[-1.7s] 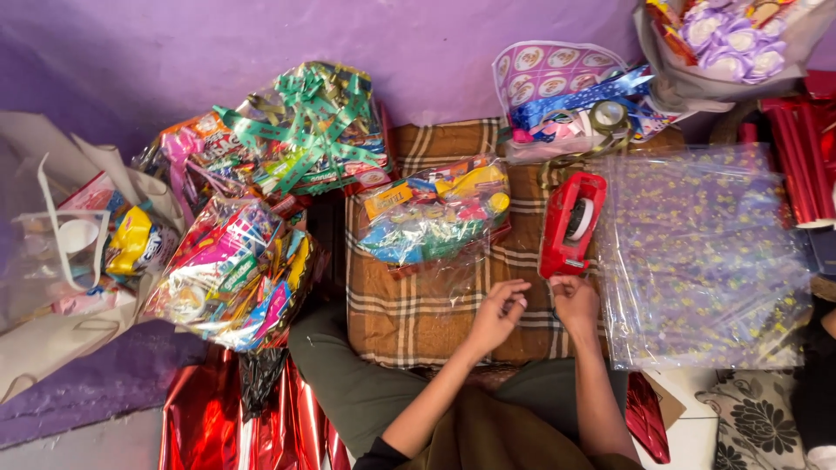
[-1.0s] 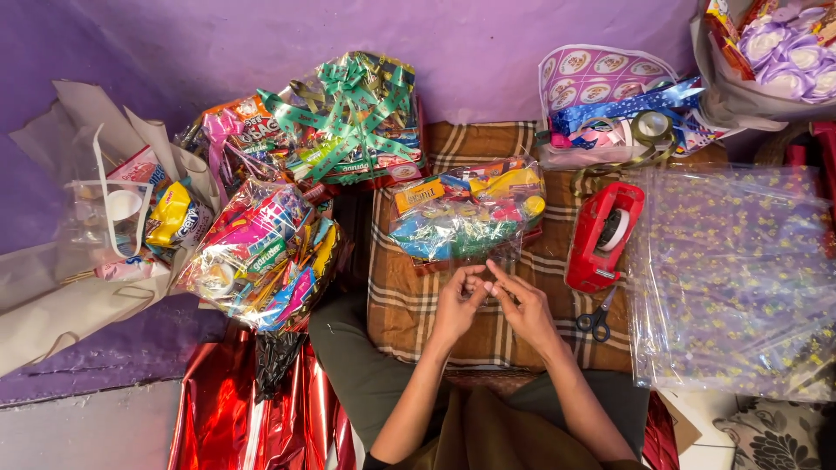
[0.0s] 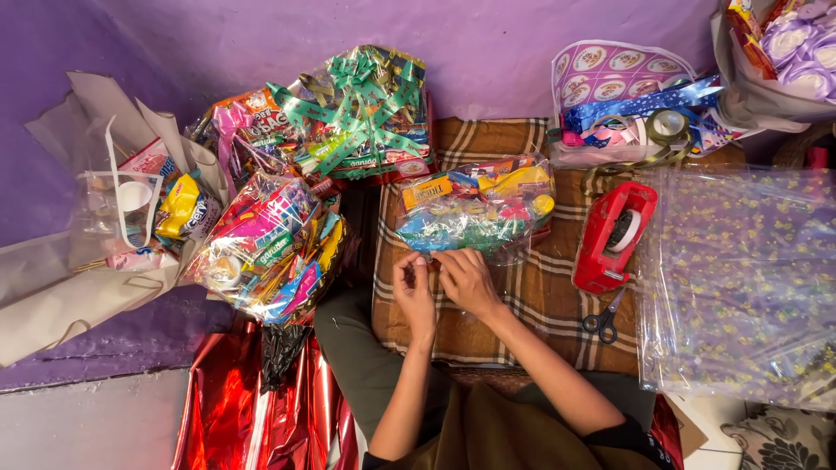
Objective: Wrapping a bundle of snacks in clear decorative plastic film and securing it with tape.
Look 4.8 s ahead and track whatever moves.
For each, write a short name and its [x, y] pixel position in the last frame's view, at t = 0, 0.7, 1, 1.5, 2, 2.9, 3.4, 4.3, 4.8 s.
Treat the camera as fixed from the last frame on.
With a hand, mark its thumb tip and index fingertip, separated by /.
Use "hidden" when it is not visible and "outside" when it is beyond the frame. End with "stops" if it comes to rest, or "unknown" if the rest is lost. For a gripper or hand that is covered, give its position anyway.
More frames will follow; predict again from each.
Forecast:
left hand: [423, 260]/[421, 253] [433, 261]/[429, 245] [434, 267]/[428, 245] [448, 273]/[442, 243] [454, 263]/[455, 262] [476, 312]/[482, 311] [437, 278]/[431, 275] [466, 278]/[461, 261] [469, 278]/[468, 276]
right hand: [443, 264]/[432, 254] [438, 253]/[443, 256] [437, 247]/[448, 256] [474, 264]/[469, 258] [526, 252]/[523, 250] [494, 309]/[492, 304] [522, 299]/[519, 280] [517, 274]/[512, 254] [491, 275]/[490, 267]

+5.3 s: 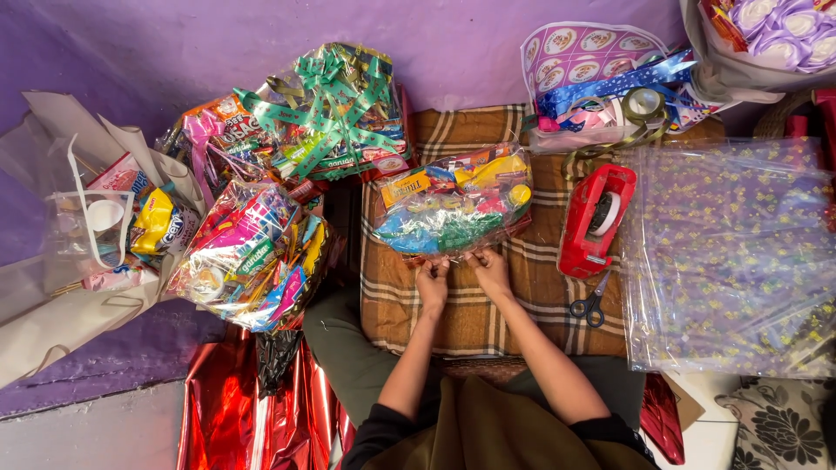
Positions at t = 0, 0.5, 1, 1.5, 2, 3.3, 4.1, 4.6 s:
right hand: [465, 256]/[467, 255] [465, 274]/[464, 267] [482, 279]/[476, 263] [476, 273]/[471, 260] [476, 266]/[475, 260] [488, 271]/[480, 274] [476, 268]/[470, 259] [477, 258]/[478, 253]

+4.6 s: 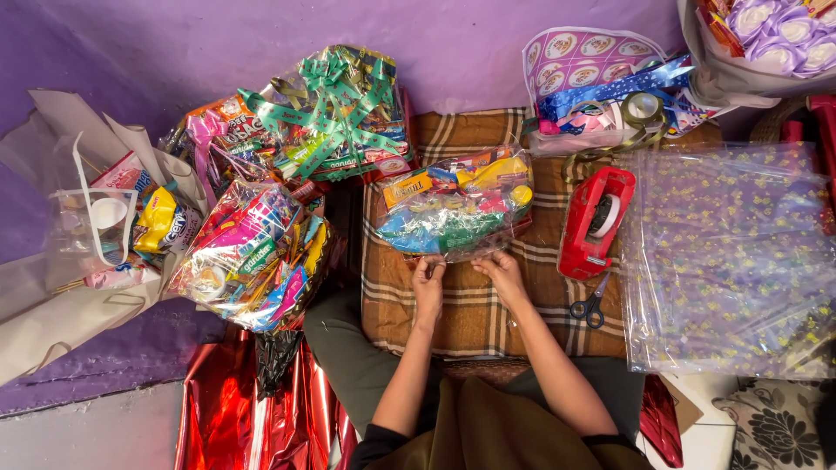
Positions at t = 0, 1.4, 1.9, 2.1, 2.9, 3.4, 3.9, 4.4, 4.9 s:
left hand: [445, 262]/[443, 259] [426, 254]/[452, 248] [441, 264]/[443, 255] [444, 265]/[445, 264] [450, 273]/[452, 271] [466, 281]/[468, 255] [467, 282]/[469, 256] [503, 289]/[513, 264] [565, 297]/[589, 265]
right hand: [478, 261]/[479, 256] [477, 269]/[474, 267] [475, 262]/[473, 254] [474, 258]/[474, 254] [481, 247]/[487, 244] [487, 250]/[487, 245] [523, 223]/[519, 220] [595, 255]/[606, 244] [599, 260]/[601, 259]

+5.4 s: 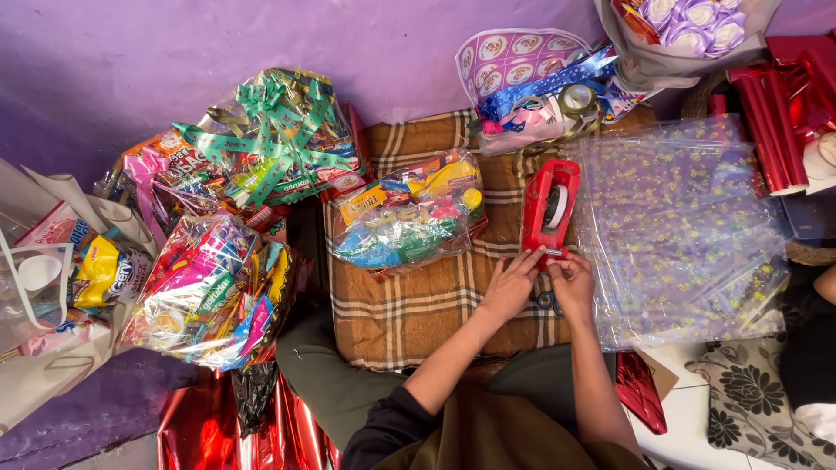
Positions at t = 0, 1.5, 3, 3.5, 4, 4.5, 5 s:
piece of clear tape: [554, 256] [482, 272] [458, 231] [458, 221] hidden hidden hidden
left hand: [525, 288]/[535, 271] [480, 272]/[481, 270] [435, 259]/[424, 240] [420, 261]/[409, 244] [417, 262]/[408, 245] [431, 295]/[429, 276] [513, 291]/[530, 257]
right hand: [551, 264]/[554, 263] [483, 279]/[483, 253] [459, 234]/[459, 230] [453, 225]/[467, 212] [470, 223]/[475, 221] [473, 264]/[472, 253] [551, 248]/[555, 246]

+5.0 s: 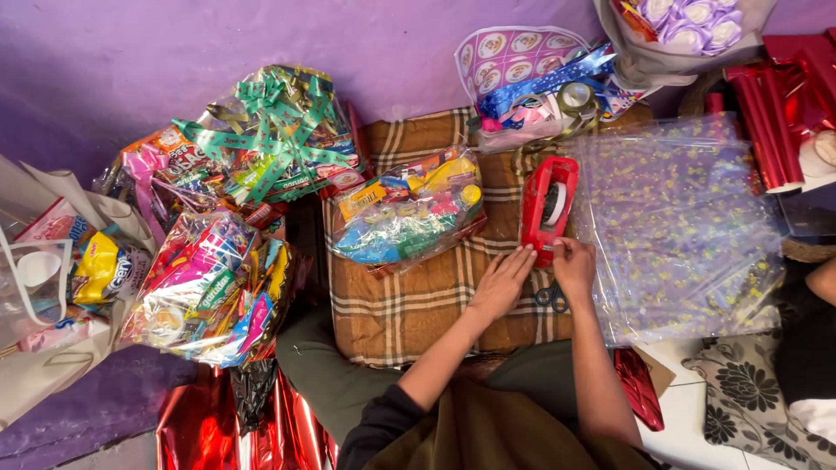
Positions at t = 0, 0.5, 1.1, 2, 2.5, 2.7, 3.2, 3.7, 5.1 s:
piece of clear tape: hidden hidden [559, 261] [460, 282] [411, 265] [407, 263] [410, 267] [406, 261] hidden
left hand: [517, 285]/[535, 251] [525, 279]/[547, 247] [526, 282]/[548, 248] [455, 281]/[450, 275] [397, 264]/[397, 264] [394, 262]/[393, 264] stops
right hand: [556, 243]/[559, 241] [560, 254]/[563, 253] [554, 263]/[557, 265] [469, 284]/[467, 278] [423, 270]/[423, 267] [419, 264]/[420, 262] [413, 269]/[414, 263] [413, 260]/[426, 257] [423, 251]/[431, 254]

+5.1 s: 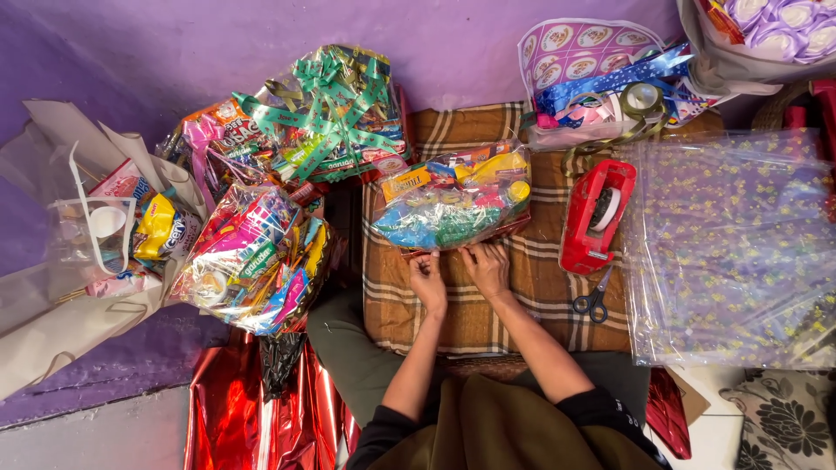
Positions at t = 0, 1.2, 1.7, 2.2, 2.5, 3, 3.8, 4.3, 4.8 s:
piece of clear tape: hidden hidden hidden [600, 274] [552, 275] [478, 261] [495, 244] hidden hidden
left hand: [436, 252]/[430, 258] [549, 289]/[546, 265] [577, 290]/[589, 258] [567, 294]/[576, 265] [504, 283]/[507, 262] [464, 273]/[464, 257] [461, 273]/[462, 258] [459, 274]/[459, 258] [489, 277]/[497, 261]
right hand: [463, 248]/[471, 252] [612, 252]/[611, 261] [605, 260]/[606, 261] [597, 274]/[604, 273] [559, 280]/[555, 272] [480, 265]/[488, 252] [493, 247]/[501, 252] [487, 247]/[495, 250] [546, 246]/[548, 243]

